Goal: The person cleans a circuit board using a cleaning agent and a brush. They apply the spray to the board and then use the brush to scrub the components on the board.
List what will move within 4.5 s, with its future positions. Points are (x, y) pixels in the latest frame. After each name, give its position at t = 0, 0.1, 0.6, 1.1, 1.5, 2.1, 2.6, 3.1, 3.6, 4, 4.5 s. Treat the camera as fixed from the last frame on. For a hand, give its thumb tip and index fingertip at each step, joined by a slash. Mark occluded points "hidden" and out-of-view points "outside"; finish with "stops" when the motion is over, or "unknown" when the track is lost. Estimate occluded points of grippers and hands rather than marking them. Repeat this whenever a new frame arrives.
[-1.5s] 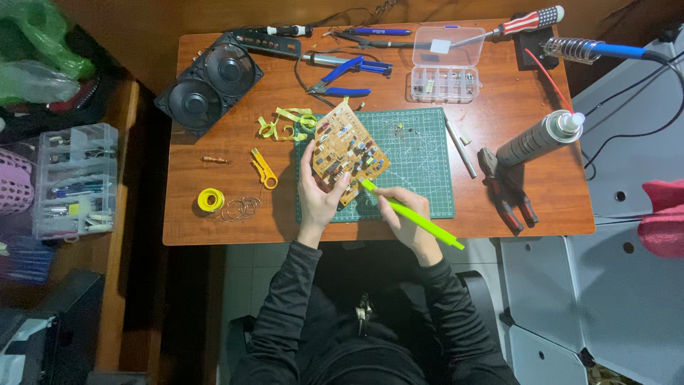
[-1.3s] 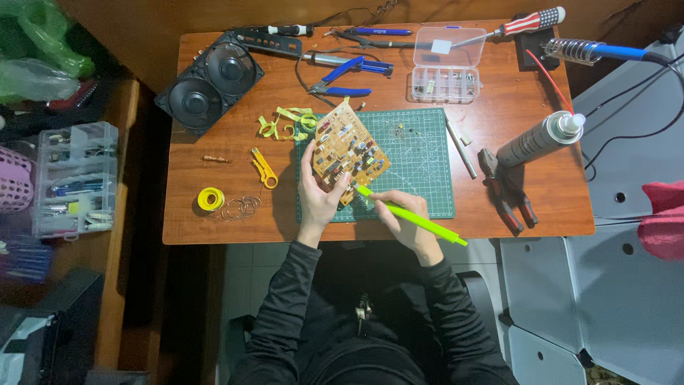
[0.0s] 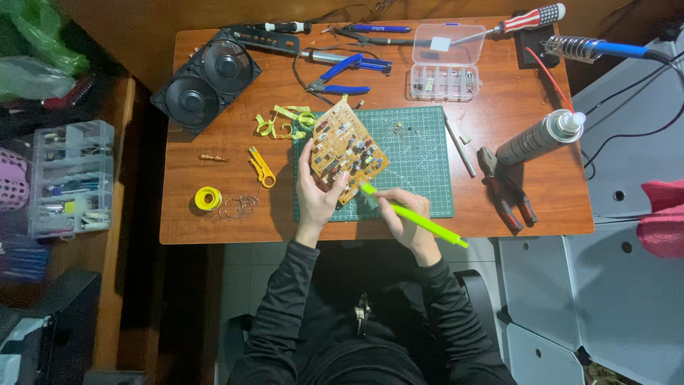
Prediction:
right hand: (381, 198)/(373, 196) (381, 198)/(374, 196) (385, 198)/(376, 196) (385, 199)/(377, 198) (386, 196)/(381, 189) (380, 191)/(378, 204) (386, 188)/(381, 203) (382, 190)/(378, 201) (386, 190)/(383, 203) (389, 188)/(384, 202) (396, 182)/(400, 179)

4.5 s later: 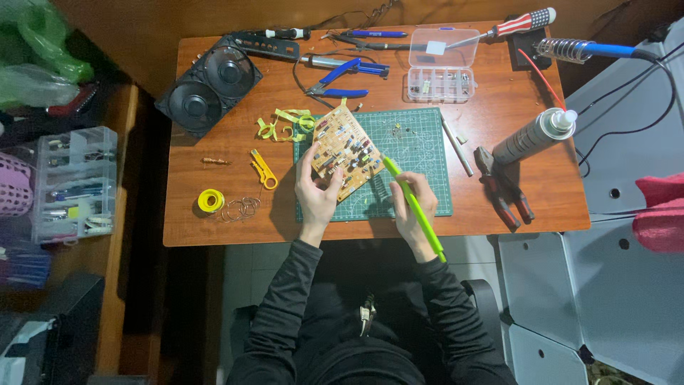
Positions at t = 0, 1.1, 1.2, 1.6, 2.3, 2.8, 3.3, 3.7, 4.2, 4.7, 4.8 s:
lime green toothbrush: (415, 206) (374, 184) (374, 183) (383, 189) stops
left hand: (340, 168)/(316, 142) (339, 175)/(334, 170) (339, 174)/(333, 170) (342, 175)/(335, 173) (355, 177)/(346, 167) (413, 212)/(411, 194) (507, 291)/(521, 280) (555, 329)/(567, 324) (573, 340)/(569, 339) (621, 373)/(624, 371) (629, 374)/(638, 373)
right hand: (395, 182)/(399, 178) (389, 185)/(388, 170) (389, 185)/(388, 170) (383, 191)/(380, 186) (418, 197)/(413, 194) (462, 222)/(456, 218) (512, 284)/(507, 279) (610, 369)/(593, 355) outside outside outside

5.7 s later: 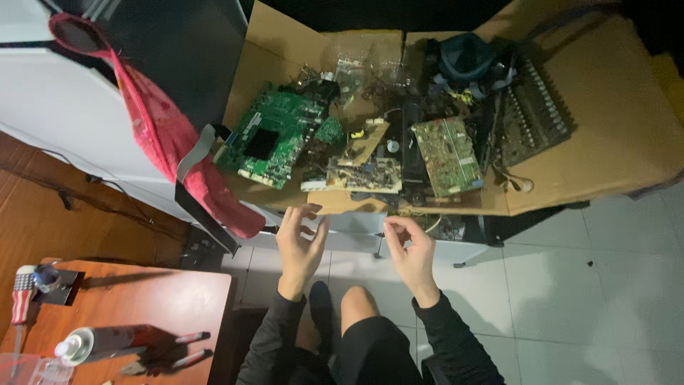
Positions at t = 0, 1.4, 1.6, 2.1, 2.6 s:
cream circuit board with dark components: (364, 175) (364, 159) (361, 160) (361, 162) (358, 164)
left hand: (325, 218)/(318, 211) (332, 164)/(326, 149) (333, 170)/(322, 156) (330, 177)/(318, 164) (333, 179)/(320, 166)
right hand: (387, 227)/(384, 225) (397, 191)/(401, 186) (380, 179)/(387, 168) stops

